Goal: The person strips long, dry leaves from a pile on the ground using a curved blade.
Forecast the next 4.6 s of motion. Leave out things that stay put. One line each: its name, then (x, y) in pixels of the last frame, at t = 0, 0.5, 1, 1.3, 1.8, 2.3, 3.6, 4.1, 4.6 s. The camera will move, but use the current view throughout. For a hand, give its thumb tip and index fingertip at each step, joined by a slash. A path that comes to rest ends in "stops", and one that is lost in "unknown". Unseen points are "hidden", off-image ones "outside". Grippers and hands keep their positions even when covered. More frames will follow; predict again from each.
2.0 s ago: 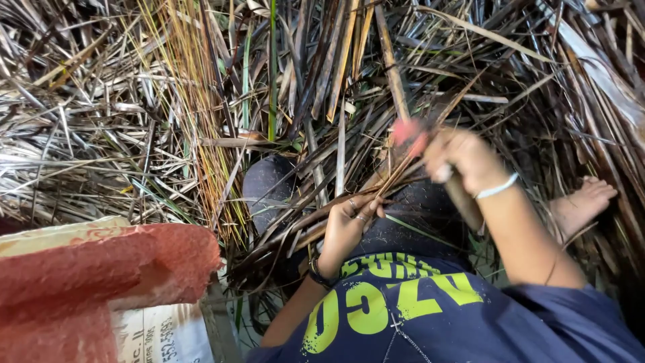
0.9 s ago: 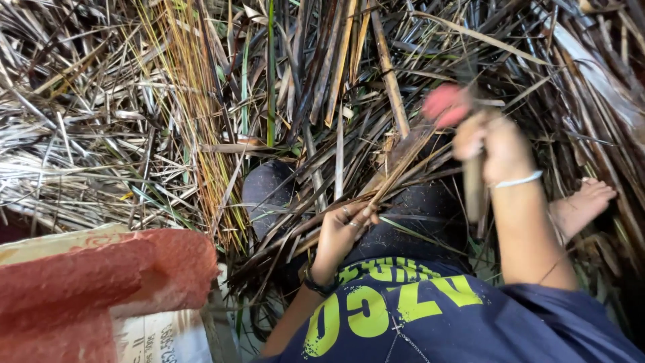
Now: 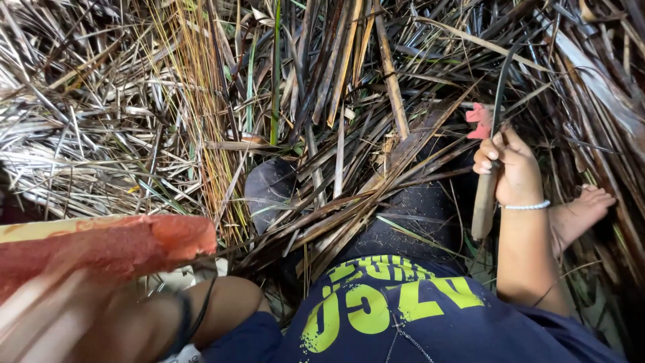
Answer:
curved sickle with wooden handle: (495, 133) (400, 167) (397, 184) (445, 127) (433, 131) (494, 78) (446, 158) (449, 154) (449, 147)
thin dry leaf midrib: (425, 135) (423, 120) (422, 109) (445, 118) (438, 128) (419, 150) hidden hidden hidden
long dry tan leaf: (345, 61) (345, 61) (345, 61) (345, 61) (345, 61) (345, 61) (345, 61) outside outside
left hand: (165, 232)/(129, 241) (382, 180)/(385, 156) (377, 191)/(387, 199) (364, 210)/(373, 220) (328, 236)/(334, 249) (251, 291)/(258, 283) (217, 191)/(205, 197) (361, 67)/(357, 62) (351, 68)/(356, 72)
right hand: (489, 145)/(500, 145) (413, 177)/(392, 139) (400, 191)/(387, 190) (445, 133)/(438, 126) (437, 136)/(427, 143) (494, 80)/(478, 66) (447, 154)/(452, 130) (453, 149)/(461, 123) (453, 144)/(459, 117)

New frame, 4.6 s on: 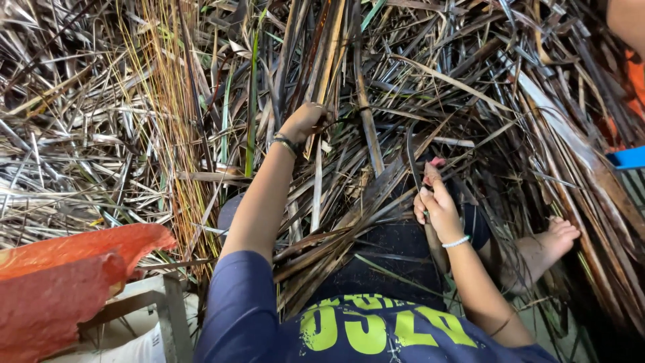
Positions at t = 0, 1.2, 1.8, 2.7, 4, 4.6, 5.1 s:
curved sickle with wooden handle: (419, 192) (347, 238) (350, 288) (344, 261) (370, 198) (342, 211) (468, 114)
long dry tan leaf: (329, 58) (380, 160) (414, 205) (383, 186) (383, 170) (389, 146) (406, 163)
left hand: (324, 112)/(330, 115) (346, 243)/(350, 237) (341, 286)/(330, 294) (334, 272)/(342, 292) (249, 302)/(260, 296) (305, 263)/(309, 241) (233, 320)/(237, 313)
right hand: (422, 189)/(428, 163) (353, 245)/(341, 245) (361, 291)/(340, 293) (359, 266)/(344, 268) (372, 197)/(367, 213) (353, 215)/(353, 223) (469, 131)/(467, 112)

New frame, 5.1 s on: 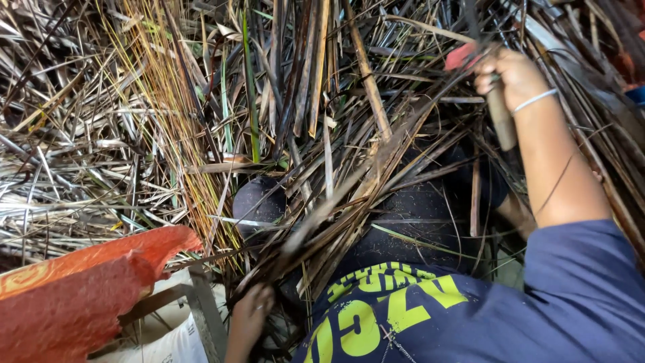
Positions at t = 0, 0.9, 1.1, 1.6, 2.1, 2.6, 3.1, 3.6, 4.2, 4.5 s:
curved sickle with wooden handle: (481, 55) (394, 152) (432, 130) (403, 151) (363, 204) (386, 181) (367, 214) (365, 213) (365, 218) (368, 223)
long dry tan leaf: (423, 111) (427, 110) (445, 108) (435, 115) (434, 112) (432, 117) (430, 117) (443, 115) (422, 120) (449, 124)
left hand: (267, 292)/(269, 286) (352, 230)/(347, 200) (318, 252)/(317, 237) (353, 227)/(342, 206) (353, 221)/(344, 209) (364, 243)/(357, 219) (367, 233)/(373, 223) (351, 227)/(358, 214) (356, 233)/(360, 233) (353, 232)/(365, 248)
right hand: (483, 74)/(479, 54) (397, 158)/(387, 155) (431, 123)/(434, 132) (407, 158)/(400, 154) (372, 207)/(367, 211) (391, 185)/(370, 176) (375, 218)/(359, 217) (371, 215)/(371, 225) (376, 217)/(358, 219) (379, 222)/(362, 227)

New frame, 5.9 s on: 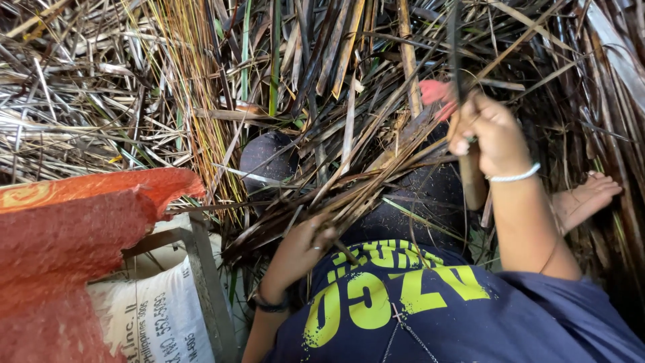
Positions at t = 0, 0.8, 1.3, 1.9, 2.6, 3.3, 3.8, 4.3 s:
curved sickle with wooden handle: (461, 101) (426, 122) (551, 43) (419, 113) (392, 147) (362, 183) (363, 179) (372, 171)
long dry tan leaf: (474, 83) (454, 102) (451, 116) (466, 86) (460, 86) (443, 95) stops
left hand: (331, 233)/(332, 214) (306, 237)/(311, 254) (258, 266)/(265, 281) (363, 182)/(363, 166) (351, 186)/(350, 170) (350, 185)/(356, 186) (345, 189)/(349, 189) (336, 197)/(339, 197)
right hand: (459, 110)/(467, 121) (428, 130)/(429, 143) (539, 77)/(515, 57) (422, 116)/(422, 135) (396, 147)/(388, 152) (367, 187)/(349, 185) (372, 182)/(365, 189) (376, 179)/(367, 180)

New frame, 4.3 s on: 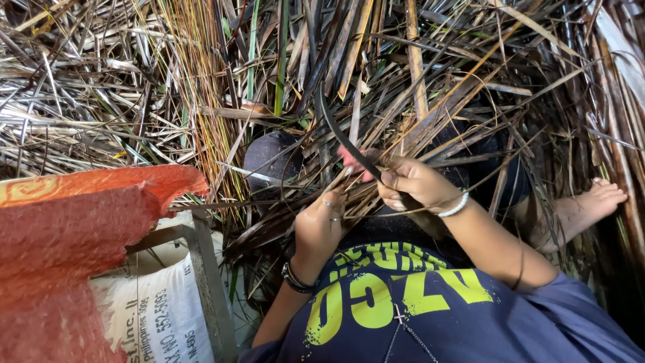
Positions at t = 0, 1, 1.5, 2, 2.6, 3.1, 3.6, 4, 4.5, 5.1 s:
curved sickle with wooden handle: (375, 172) (477, 83) (598, 28) (614, 26) (359, 196) (423, 134) (466, 107) (365, 180) (429, 129) (393, 154)
long dry tan leaf: (448, 96) (450, 110) (458, 119) (449, 111) (441, 77) (440, 101) (456, 100) (480, 85) (441, 105) (430, 116)
left hand: (338, 197)/(341, 197) (273, 252)/(280, 243) (222, 281)/(229, 269) (234, 269)/(235, 253) (349, 195)/(353, 169) (315, 220)/(330, 210) (306, 223)/(320, 222) (329, 210)/(342, 213) (291, 233)/(301, 231) (302, 230)/(312, 237)
right hand: (379, 180)/(370, 181) (478, 86)/(484, 96) (592, 23)/(611, 27) outside/(601, 47) (371, 199)/(351, 187) (413, 149)/(415, 160) (470, 109)/(455, 111) (376, 187)/(362, 189) (426, 147)/(424, 159) (396, 157)/(390, 160)

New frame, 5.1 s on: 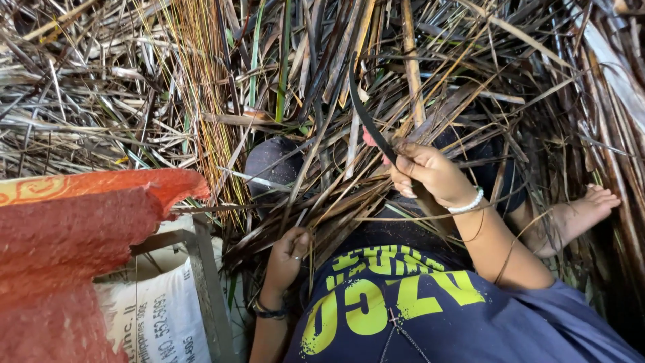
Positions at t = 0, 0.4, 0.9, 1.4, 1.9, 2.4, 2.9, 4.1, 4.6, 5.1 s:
curved sickle with wooden handle: (393, 157) (354, 197) (351, 209) (427, 133) (411, 140) (423, 130) (419, 142) (393, 167) (417, 158) (470, 131)
long dry tan leaf: (428, 121) (419, 123) (411, 140) (427, 130) (432, 126) (434, 125) (439, 124) (444, 126) (438, 138) (449, 141)
left hand: (305, 233)/(314, 240) (324, 223)/(326, 244) (328, 232)/(326, 251) (306, 250)/(299, 268) (323, 230)/(328, 223) (301, 241)/(313, 240) (339, 215)/(345, 210) (347, 216)/(356, 217) (318, 236)/(328, 238) (310, 234)/(319, 246)
right hand: (396, 160)/(391, 164) (352, 197)/(340, 205) (358, 221)/(333, 217) (430, 140)/(439, 150) (407, 151)/(404, 158) (423, 127)/(417, 137) (422, 143)/(416, 149) (398, 175)/(387, 174) (419, 162)/(423, 171) (471, 140)/(457, 135)

